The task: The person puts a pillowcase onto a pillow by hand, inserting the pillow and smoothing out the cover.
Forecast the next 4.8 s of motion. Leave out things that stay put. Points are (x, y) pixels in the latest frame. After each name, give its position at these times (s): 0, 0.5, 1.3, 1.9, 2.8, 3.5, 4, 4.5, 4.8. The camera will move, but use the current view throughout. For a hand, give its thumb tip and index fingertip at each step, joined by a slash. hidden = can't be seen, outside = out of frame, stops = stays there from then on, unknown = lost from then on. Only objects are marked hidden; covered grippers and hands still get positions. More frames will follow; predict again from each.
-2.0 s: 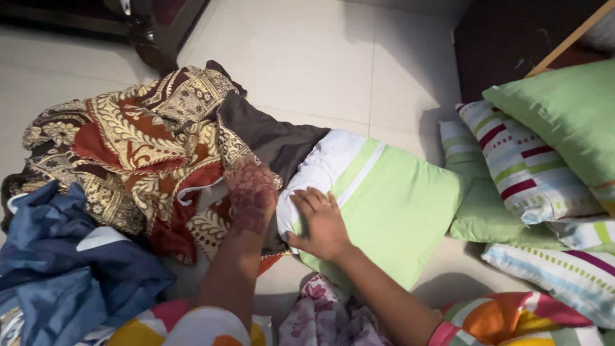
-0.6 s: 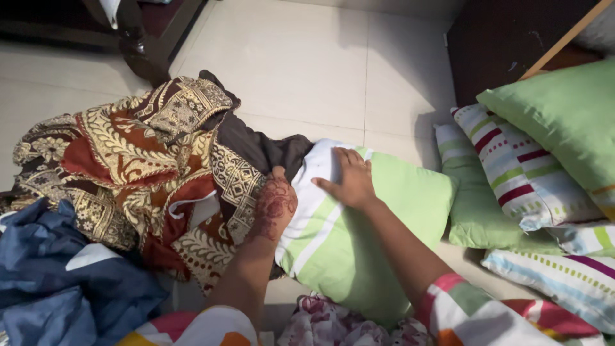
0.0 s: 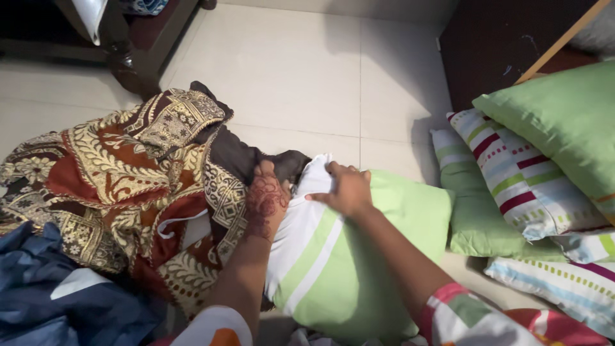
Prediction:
light green pillow with white stripes: (356, 245) (351, 254) (372, 253) (368, 250) (372, 248) (375, 250) (384, 240) (384, 232) (379, 238)
brown pillowcase with gold medallion pattern: (240, 168) (237, 176) (296, 181) (339, 155) (360, 150) (360, 150) (361, 153) (352, 153) (355, 153)
left hand: (291, 182)/(273, 167) (306, 172)/(300, 163) (352, 194)/(352, 184) (301, 201)/(286, 187) (307, 177)/(298, 168) (301, 184)/(299, 174) (317, 196)/(310, 191) (325, 202)/(312, 187) (332, 203)/(319, 184)
right hand: (308, 202)/(328, 171) (298, 218)/(301, 196) (327, 198)/(334, 179) (364, 178)/(375, 173) (374, 195)/(386, 182) (296, 232)/(310, 188) (317, 205)/(325, 193) (329, 189)/(334, 182) (330, 211)/(329, 194)

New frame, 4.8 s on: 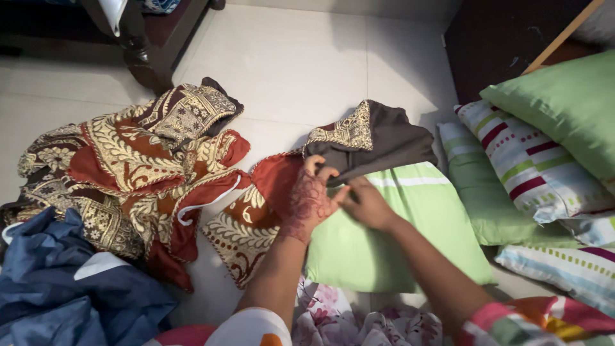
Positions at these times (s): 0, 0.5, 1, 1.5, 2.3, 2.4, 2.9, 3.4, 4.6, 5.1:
light green pillow with white stripes: (394, 226) (391, 234) (380, 243) (381, 246) (376, 247) (375, 246) (373, 251) (370, 251) (349, 260) (389, 226)
brown pillowcase with gold medallion pattern: (370, 142) (365, 152) (360, 159) (364, 162) (349, 161) (350, 161) (349, 167) (342, 168) (330, 172) (375, 140)
left hand: (348, 191)/(335, 173) (351, 209)/(352, 199) (348, 201)/(351, 189) (353, 210)/(346, 195) (323, 194)/(329, 180) (324, 191)/(329, 180) (349, 200)/(344, 176) (363, 177)/(344, 152) (417, 183)/(408, 176) (437, 165)/(440, 163)
right hand: (346, 200)/(344, 183) (406, 191)/(400, 163) (391, 197)/(397, 188) (410, 186)/(426, 161) (411, 186)/(413, 178) (410, 188)/(412, 179) (404, 190)/(408, 183) (393, 187)/(413, 187) (377, 209)/(379, 204) (415, 173)/(429, 156)

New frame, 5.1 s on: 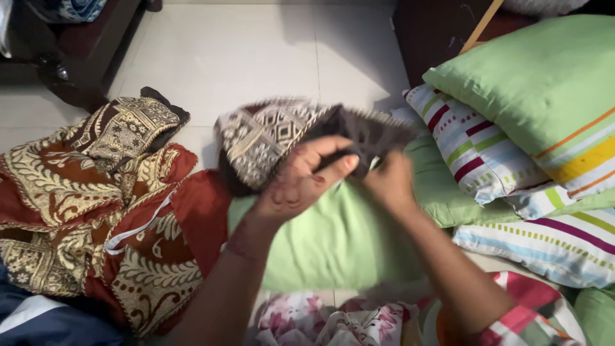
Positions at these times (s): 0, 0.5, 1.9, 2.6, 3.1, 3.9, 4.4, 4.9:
light green pillow with white stripes: (325, 229) (335, 213) (328, 209) (336, 219) (339, 224) (357, 228) (405, 225) (321, 230)
brown pillowcase with gold medallion pattern: (303, 142) (243, 186) (234, 196) (250, 202) (244, 212) (307, 155) (337, 126) (241, 179)
left hand: (355, 166)/(362, 162) (206, 157)/(224, 148) (277, 232)/(270, 222) (280, 215)/(287, 215) (288, 237)/(290, 228) (234, 210)/(267, 229) (216, 70)/(232, 69) (204, 197)/(199, 204)
right hand: (352, 170)/(365, 152) (290, 268)/(259, 239) (287, 265)/(279, 242) (261, 230)/(265, 222) (293, 283)/(272, 254) (330, 161)/(334, 147) (342, 166)/(348, 149) (255, 223)/(252, 214)

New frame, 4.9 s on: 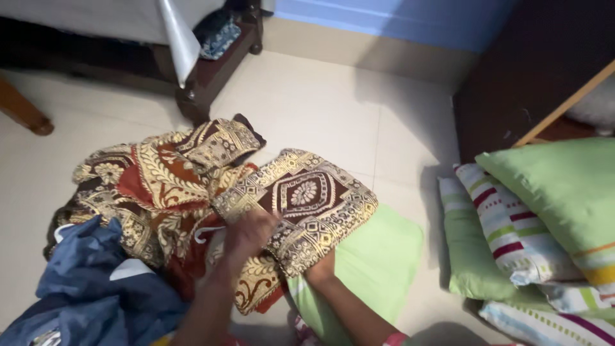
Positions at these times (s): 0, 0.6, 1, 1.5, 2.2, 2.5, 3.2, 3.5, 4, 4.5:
light green pillow with white stripes: (360, 259) (353, 259) (362, 267) (359, 261) (357, 263) (357, 265) (353, 265) (353, 265) (353, 265) (356, 283)
brown pillowcase with gold medallion pattern: (300, 200) (289, 199) (317, 205) (324, 195) (327, 193) (326, 196) (333, 198) (333, 198) (333, 198) (342, 206)
left hand: (268, 209)/(261, 213) (290, 255)/(287, 248) (319, 259)/(313, 255) (321, 252)/(309, 235) (329, 240)/(326, 223) (342, 246)/(326, 223) (280, 126)/(295, 137) (272, 152)/(300, 147) (325, 180)/(327, 170) (347, 285)/(339, 219)
right hand: (302, 241)/(300, 232) (279, 269)/(284, 243) (290, 245)/(295, 230) (315, 248)/(315, 237) (372, 213)/(397, 192) (371, 224)/(375, 210) (424, 146)/(408, 146) (410, 170)/(385, 163) (382, 181)/(366, 171) (366, 254)/(366, 232)

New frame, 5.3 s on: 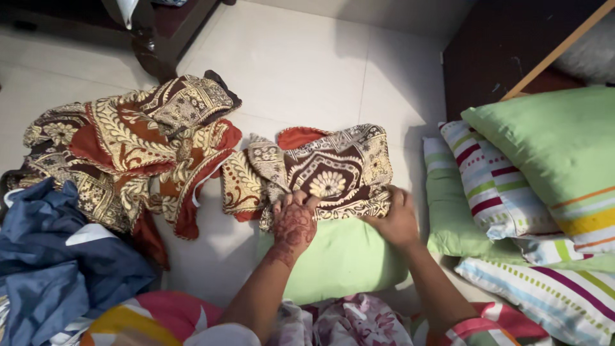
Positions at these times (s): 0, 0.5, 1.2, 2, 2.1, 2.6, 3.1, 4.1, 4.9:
light green pillow with white stripes: (334, 245) (345, 242) (345, 210) (352, 217) (354, 217) (361, 217) (345, 222) (343, 228) (322, 236)
brown pillowcase with gold medallion pattern: (325, 178) (330, 174) (274, 173) (289, 160) (290, 158) (284, 173) (274, 169) (303, 163) (296, 165)
left hand: (317, 225)/(321, 202) (326, 217)/(329, 185) (283, 239)/(269, 226) (294, 213)/(286, 210) (292, 207)/(285, 206) (299, 224)/(300, 219) (296, 208)/(294, 202) (314, 230)/(304, 218) (338, 283)/(341, 204)
right hand: (363, 218)/(391, 184) (380, 208)/(388, 204) (306, 251)/(298, 227) (292, 254)/(293, 220) (291, 247)/(293, 215) (309, 230)/(315, 205) (284, 238)/(290, 208) (308, 229)/(315, 213) (349, 195)/(358, 190)

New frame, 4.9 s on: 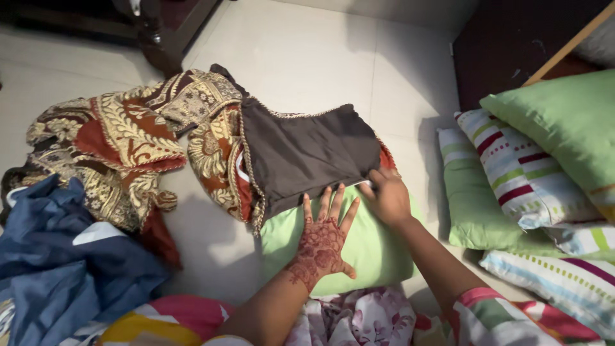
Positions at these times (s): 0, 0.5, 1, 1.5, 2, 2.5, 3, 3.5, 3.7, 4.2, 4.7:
light green pillow with white stripes: (338, 226) (347, 231) (325, 227) (314, 214) (315, 196) (405, 172) (363, 199) (361, 196) (361, 203) (337, 248) (328, 249)
brown pillowcase with gold medallion pattern: (306, 154) (312, 156) (321, 148) (321, 135) (341, 120) (334, 77) (295, 156) (287, 157) (297, 158) (334, 167) (336, 168)
left hand: (353, 277)/(354, 195) (352, 276)/(349, 201) (374, 305)/(394, 233) (357, 260)/(362, 220) (342, 241)/(347, 205) (362, 215)/(358, 193) (298, 205)/(290, 207) (341, 220)/(316, 188) (313, 207)/(316, 200) (339, 228)/(348, 198) (397, 210)/(386, 178)
right hand: (361, 185)/(370, 180) (380, 195)/(379, 180) (393, 192)/(389, 187) (389, 197)/(388, 190) (382, 224)/(385, 191) (341, 188)/(328, 167) (311, 247)/(302, 235) (353, 213)/(364, 194) (355, 217)/(369, 198) (363, 250)/(369, 250) (373, 249)/(393, 247)

